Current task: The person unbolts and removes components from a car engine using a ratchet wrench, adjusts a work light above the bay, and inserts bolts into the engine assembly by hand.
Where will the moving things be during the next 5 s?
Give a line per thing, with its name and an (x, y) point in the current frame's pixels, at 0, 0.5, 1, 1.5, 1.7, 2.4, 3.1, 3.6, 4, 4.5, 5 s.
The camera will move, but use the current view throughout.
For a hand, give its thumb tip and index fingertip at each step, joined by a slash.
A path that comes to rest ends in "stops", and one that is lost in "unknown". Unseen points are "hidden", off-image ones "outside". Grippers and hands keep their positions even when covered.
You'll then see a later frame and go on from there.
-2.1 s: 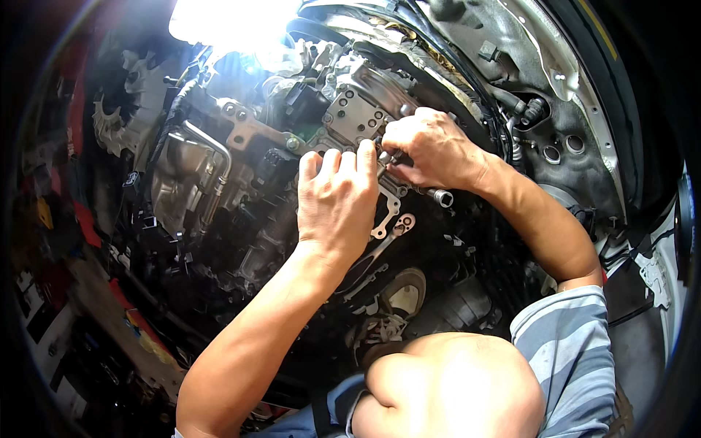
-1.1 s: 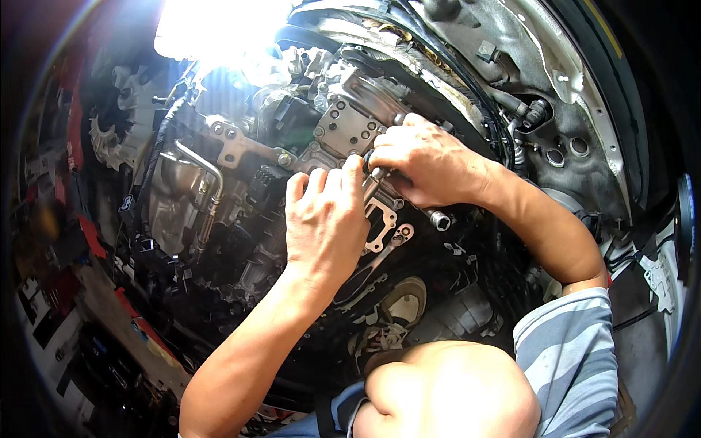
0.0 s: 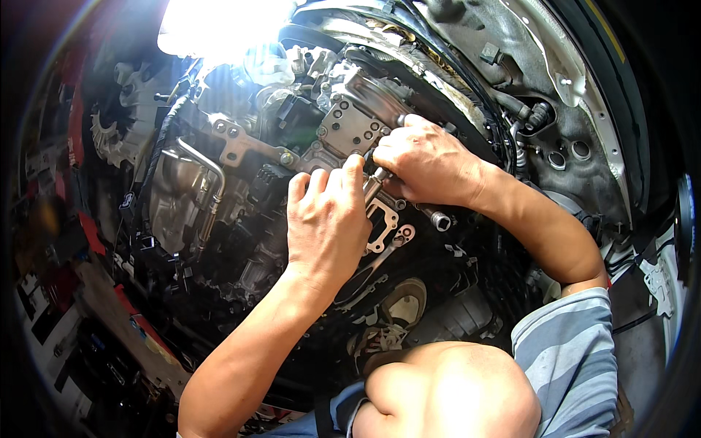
ratchet wrench: (378, 262) (378, 262) (378, 262) (378, 262) (378, 262) (378, 262) (378, 262) (390, 258) (477, 288) (463, 312) (421, 341)
socket extension bar: (434, 217) (434, 217) (434, 217) (434, 217) (434, 217) (434, 217) (434, 217) (434, 217) (436, 203) (434, 214) (436, 199)
left hand: (353, 213)/(356, 161) (357, 213)/(357, 155) (356, 211)/(356, 152) (389, 205)/(386, 173) (398, 196)/(395, 178) (372, 199)/(372, 193) (358, 426)/(371, 407) (330, 318)/(350, 316) (420, 216)/(426, 184) (414, 206)/(417, 195) (422, 194)/(423, 185)
right hand: (389, 181)/(389, 167) (394, 189)/(382, 171) (393, 188)/(387, 173) (401, 192)/(377, 175) (408, 179)/(383, 171) (407, 165)/(392, 151) (403, 235)/(408, 235) (406, 224)/(409, 224) (526, 231)/(470, 225) (471, 215)/(450, 243) (474, 198)/(443, 226)

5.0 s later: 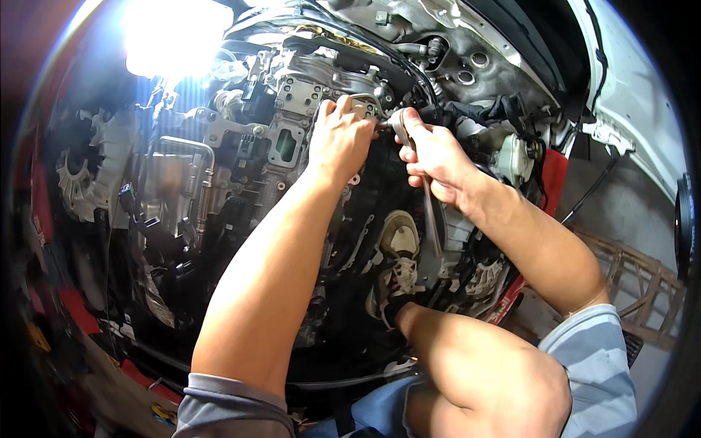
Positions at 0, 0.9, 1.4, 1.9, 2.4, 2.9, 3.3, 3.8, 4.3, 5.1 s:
ratchet wrench: (425, 181) (405, 126) (402, 124) (416, 141) (435, 175) (439, 110) (425, 154) (413, 146) (434, 119) (421, 92)
socket extension bar: (382, 126) (383, 115) (382, 115) (378, 126) (371, 103) (386, 90) (384, 98) (385, 99) (386, 100) (383, 105)
left hand: (370, 134)/(368, 127) outside (284, 306)/(291, 290) (358, 135)/(367, 112) (372, 135)/(372, 114) (366, 129)/(364, 125) (364, 128)/(363, 126) (358, 127)/(362, 121) (365, 127)/(365, 125) (360, 139)/(359, 127)
right hand: (408, 106)/(397, 139) (384, 108)/(410, 106) (387, 105)/(410, 110) (395, 124)/(383, 93) (367, 105)/(392, 121) (395, 74)/(417, 92) (383, 82)/(394, 102) (384, 90)/(388, 103) (387, 99)/(399, 100) (381, 108)/(390, 96)

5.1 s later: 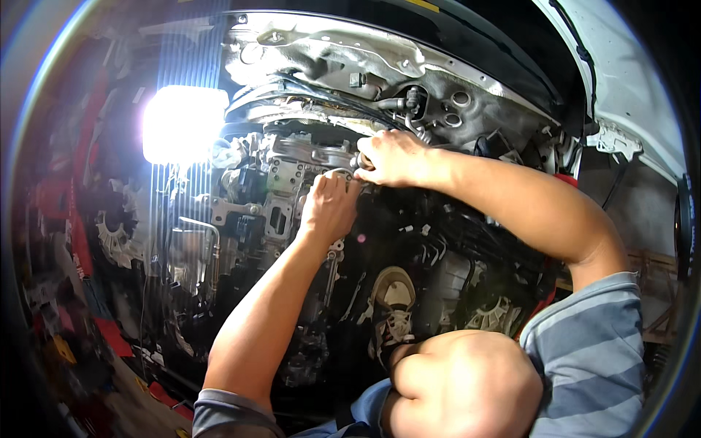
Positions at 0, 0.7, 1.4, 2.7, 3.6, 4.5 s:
ratchet wrench: (378, 162) (381, 166) (329, 144) (384, 180) (293, 162) (329, 197)
socket extension bar: (364, 170) (360, 177) hidden (327, 164) hidden hidden
left hand: (351, 201)/(350, 190) (346, 207)/(344, 197) (361, 204)/(347, 204) (299, 226)/(296, 228) (276, 156)/(252, 185) (332, 234)/(338, 256)
right hand: (360, 174)/(370, 159) (367, 177)/(376, 167) (315, 156)/(327, 154) (320, 158)/(328, 158) (332, 114)/(322, 137) (302, 152)/(303, 164)

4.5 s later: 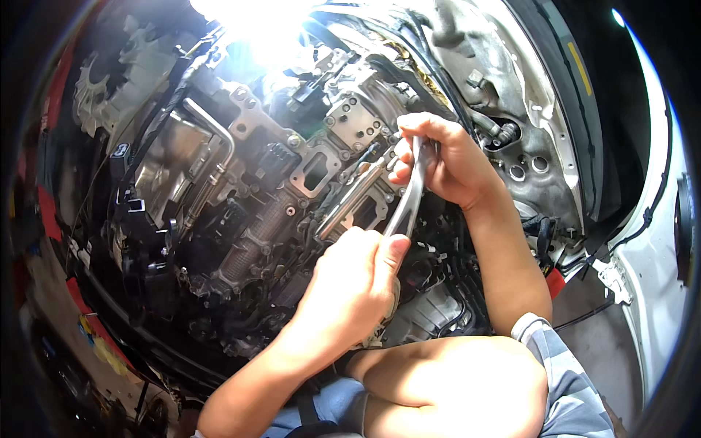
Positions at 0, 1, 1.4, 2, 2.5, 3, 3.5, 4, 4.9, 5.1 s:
ratchet wrench: (414, 192) (466, 194) (412, 205) (462, 180) (384, 169) (295, 149) (424, 176) (404, 89) (401, 163) (332, 140)
socket extension bar: hidden (372, 152) (366, 145) (369, 130) hidden hidden hidden hidden hidden hidden
left hand: (398, 239)/(382, 262) (462, 253)/(448, 231) (422, 250)/(415, 254) (453, 254)/(449, 253) (394, 236)/(389, 253) (233, 147)/(239, 208) (435, 243)/(433, 233) (372, 251)/(378, 244) (394, 222)/(400, 246) (264, 179)/(307, 208)
right hand: (409, 116)/(397, 129) (403, 167)/(396, 165) (380, 109)/(388, 129) (380, 143)/(393, 144) (349, 69)/(361, 95) (376, 58)/(360, 66) (331, 113)/(360, 118) (359, 116)/(339, 115) (381, 49)/(369, 71) (393, 36)/(377, 55)

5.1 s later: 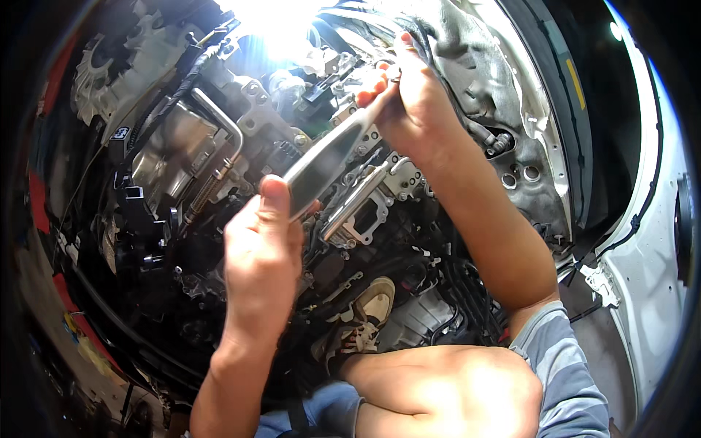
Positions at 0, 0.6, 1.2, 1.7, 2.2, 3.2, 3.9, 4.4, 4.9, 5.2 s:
ratchet wrench: (342, 140) (298, 45) (458, 146) (447, 292) (428, 267) (402, 270) (356, 250) hidden hidden hidden
socket extension bar: hidden hidden hidden (396, 226) (367, 277) (345, 286) (322, 294) hidden hidden hidden
LED work light with long arm: (276, 11) (276, 11) (276, 11) (276, 11) (276, 11) (276, 11) outside outside hidden hidden
left hand: (276, 174)/(314, 207) (201, 29)/(208, 50) (424, 260)/(427, 254) (335, 192)/(330, 171) (273, 244)/(275, 234) (172, 66)/(169, 91) (163, 76)/(164, 83) (126, 95)/(130, 92) (86, 145)/(90, 140) (103, 160)/(107, 160)
right hand: (404, 43)/(387, 60) (395, 43)/(359, 62) (386, 66)/(384, 88) (400, 285)/(400, 274) (386, 305)/(388, 298) (367, 311)/(372, 305) (351, 308)/(341, 301) (383, 312)/(372, 300) (383, 301)/(392, 281) (428, 369)/(444, 348)

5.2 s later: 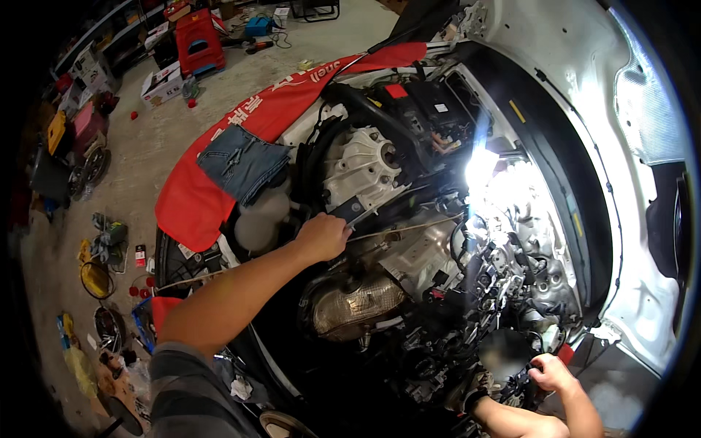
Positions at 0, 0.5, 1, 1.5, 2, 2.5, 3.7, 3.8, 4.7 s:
LED work light with long arm: (481, 170) (481, 173) (473, 166) (488, 169) (492, 181) (538, 184) (456, 103) (466, 102) (456, 172)
left hand: (348, 232)/(339, 233) (408, 215)/(405, 209) (397, 205)/(392, 200) (415, 205)/(405, 200) (413, 198)/(412, 194) (432, 180)/(421, 164) (355, 116)/(348, 95) (364, 119)/(359, 100) (359, 118)/(369, 99)
right hand: (530, 372)/(533, 363) (548, 387)/(554, 372) (544, 419)/(544, 395) (533, 428)/(535, 403) (523, 431)/(527, 405) (521, 433)/(521, 408) (516, 424)/(520, 399) (517, 432)/(521, 409) (514, 429)/(515, 402)

